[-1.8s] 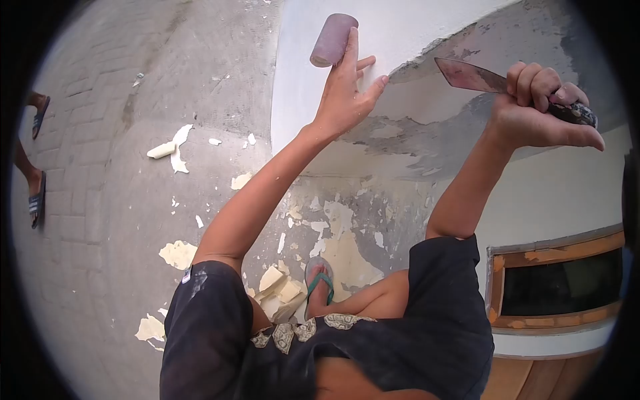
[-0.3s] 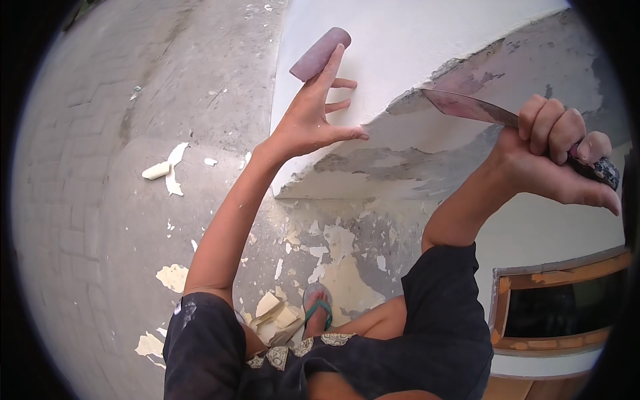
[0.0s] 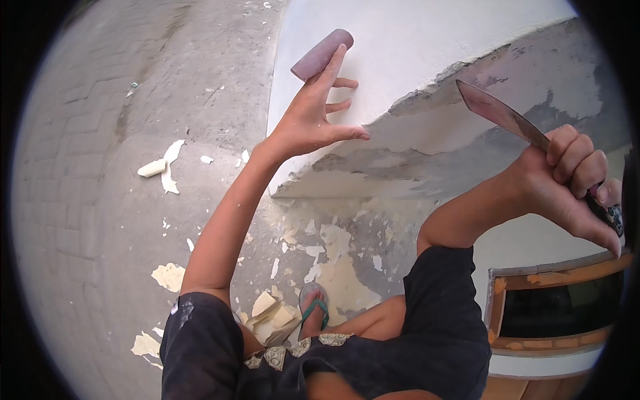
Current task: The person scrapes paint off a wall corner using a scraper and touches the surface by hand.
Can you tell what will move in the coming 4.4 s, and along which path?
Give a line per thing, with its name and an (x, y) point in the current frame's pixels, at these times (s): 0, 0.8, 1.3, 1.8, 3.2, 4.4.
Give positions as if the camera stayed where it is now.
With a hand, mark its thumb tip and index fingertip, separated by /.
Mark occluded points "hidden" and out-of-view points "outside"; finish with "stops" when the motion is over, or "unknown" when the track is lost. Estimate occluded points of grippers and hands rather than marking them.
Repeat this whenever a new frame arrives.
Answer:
pink-stained metal paint scraper: (535, 136) (517, 122) (517, 123) (516, 128) (517, 103) (461, 142)
curled maroon sandpaper: (321, 54) (322, 56) (321, 57) hidden (320, 59) (193, 41)
right hand: (608, 259)/(592, 178) (601, 252)/(592, 173) (601, 257)/(588, 173) (588, 274)/(582, 194) unknown

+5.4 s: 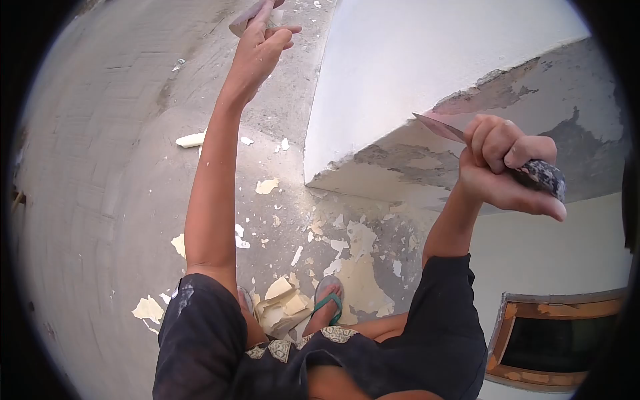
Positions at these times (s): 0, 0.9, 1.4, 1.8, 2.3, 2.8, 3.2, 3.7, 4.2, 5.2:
pink-stained metal paint scraper: (466, 139) (480, 132) (501, 132) (534, 155) (498, 114) (512, 136) (507, 119) (506, 119) (504, 103) (389, 214)
curled maroon sandpaper: (253, 15) (240, 31) (243, 33) (242, 35) (242, 36) (254, 35) (262, 28) (259, 30) (258, 24) (459, 12)
left hand: (285, 34)/outside (277, 37)/(269, 6) (280, 36)/(275, 2) (284, 40)/(277, 7) (280, 43)/(273, 11) (283, 43)/(281, 17) (298, 41)/(282, 14) (295, 42)/(280, 18) (292, 41)/(277, 17) (480, 101)/(446, 7)
right hand: (558, 245)/(514, 162) (566, 265)/(537, 179) (576, 265)/(546, 165) (569, 257)/(528, 159) (586, 240)/(548, 154) (588, 231)/(553, 168) (584, 220)/(553, 164) (579, 231)/(557, 165) (573, 200)/(527, 153) (384, 221)/(382, 213)

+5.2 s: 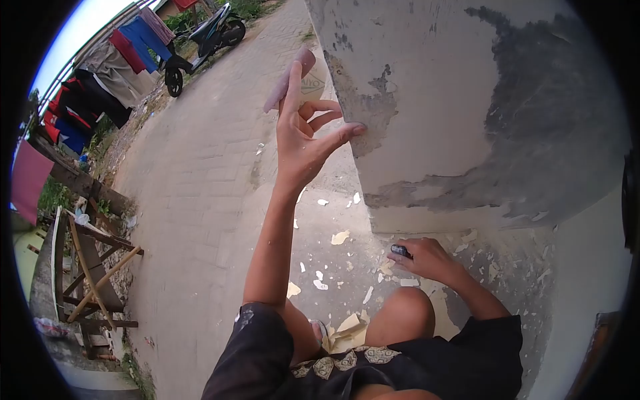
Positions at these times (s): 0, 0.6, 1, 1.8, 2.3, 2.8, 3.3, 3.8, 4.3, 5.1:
pink-stained metal paint scraper: (402, 251) (431, 283) (462, 275) (363, 166) (352, 169) (363, 158) (358, 159) (355, 163) (342, 168) (353, 171)
curled maroon sandpaper: (288, 80) (288, 35) (289, 23) (287, 35) (289, 30) (294, 30) (292, 29) (290, 29) (287, 28) (294, 32)
left hand: (364, 128)/(302, 69) (351, 91)/(294, 22) (347, 87)/(294, 16) (351, 97)/(306, 30) (327, 80)/(302, 35) (302, 49)/(306, 18) (308, 43)/(308, 17) (309, 46)/(306, 16) (308, 45)/(308, 14) (326, 55)/(309, 20)
right hand: (392, 259)/(398, 251) (446, 300)/(441, 289) (437, 296)/(456, 284) (328, 208)/(365, 179) (320, 210)/(352, 181) (336, 191)/(368, 169) (327, 195)/(360, 171) (343, 189)/(376, 166) (318, 200)/(349, 178) (330, 205)/(359, 183)

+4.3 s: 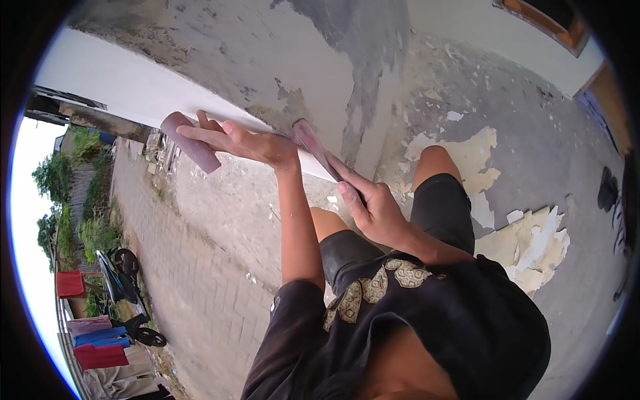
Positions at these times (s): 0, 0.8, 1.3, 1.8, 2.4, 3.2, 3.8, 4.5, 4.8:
pink-stained metal paint scraper: (323, 157) (327, 151) (329, 151) (329, 143) (347, 152) (326, 151) (316, 160) (325, 156) (324, 156)
curled maroon sandpaper: (190, 143) (195, 142) (198, 140) (199, 141) (192, 157) (262, 177) (305, 182) (311, 180) (322, 190)
left hand: (225, 123)/(183, 127) (239, 118)/(186, 132) (238, 117)/(188, 130) (237, 120)/(187, 133) (234, 121)/(184, 145) (307, 178)/(260, 165) (317, 200)/(320, 173) (311, 202)/(325, 175) (327, 211)/(330, 180)
right hand: (342, 185)/(332, 156) (349, 178)/(338, 151) (347, 172)/(336, 143) (349, 165)/(339, 137) (360, 184)/(361, 135) (335, 174)/(330, 133) (317, 187)/(313, 175) (320, 181)/(317, 167) (329, 181)/(323, 170)

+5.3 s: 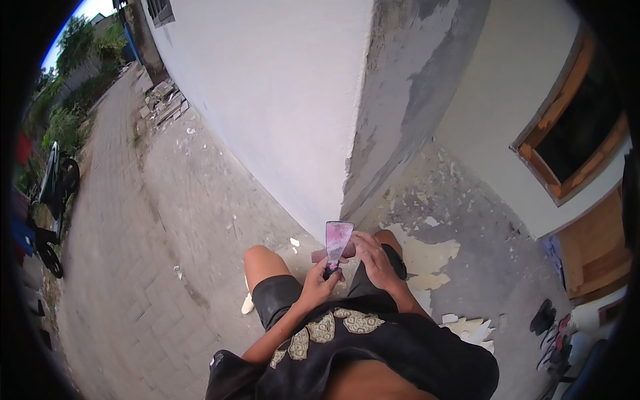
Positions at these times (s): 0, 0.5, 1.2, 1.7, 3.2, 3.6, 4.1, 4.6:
pink-stained metal paint scraper: (335, 249) (335, 247) (352, 227) (351, 243) (389, 232) (367, 217) (353, 210) (365, 223)
curled maroon sandpaper: (345, 252) (397, 225) (413, 250) stops
left hand: (341, 272)/(344, 262) (342, 268)/(346, 259) (347, 258)/(346, 230) (340, 272)/(342, 241) (321, 222)/(313, 193) (335, 216)/(330, 179) (335, 212)/(316, 193) (349, 215)/(322, 191)
right hand: (359, 247)/(350, 239) (412, 225)/(407, 227) (369, 254)/(384, 226) (366, 246)/(377, 224) (380, 255)/(377, 240) (366, 241)/(371, 217) (354, 237)/(358, 213) (368, 252)/(373, 225)

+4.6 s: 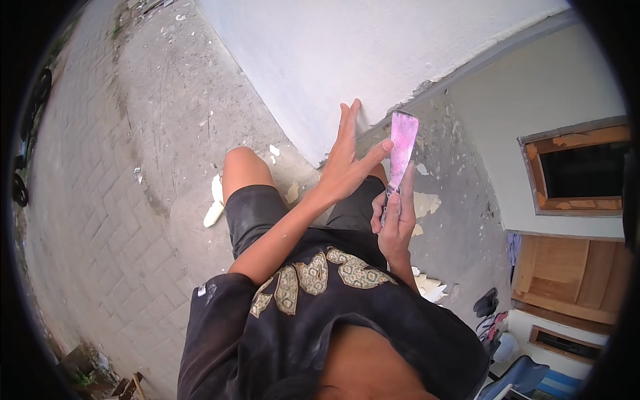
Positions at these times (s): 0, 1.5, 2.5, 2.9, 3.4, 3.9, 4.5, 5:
pink-stained metal paint scraper: (399, 160) (397, 159) (381, 150) (383, 144) (384, 138) (376, 146) (401, 160) (395, 149)
left hand: (392, 146)/(352, 104) (399, 162)/(352, 105) (377, 146)/(388, 166) (379, 142)/(380, 174) (384, 133)/(384, 163) (374, 138)/(376, 167) (360, 117)/(335, 84) (365, 67)/(337, 33)
right hand: (395, 195)/(406, 164) (395, 192)/(399, 163) (374, 172)/(359, 159) (376, 174)/(359, 157) (385, 162)/(363, 145) (376, 168)/(354, 155) (404, 177)/(411, 150) (388, 171)/(411, 142)

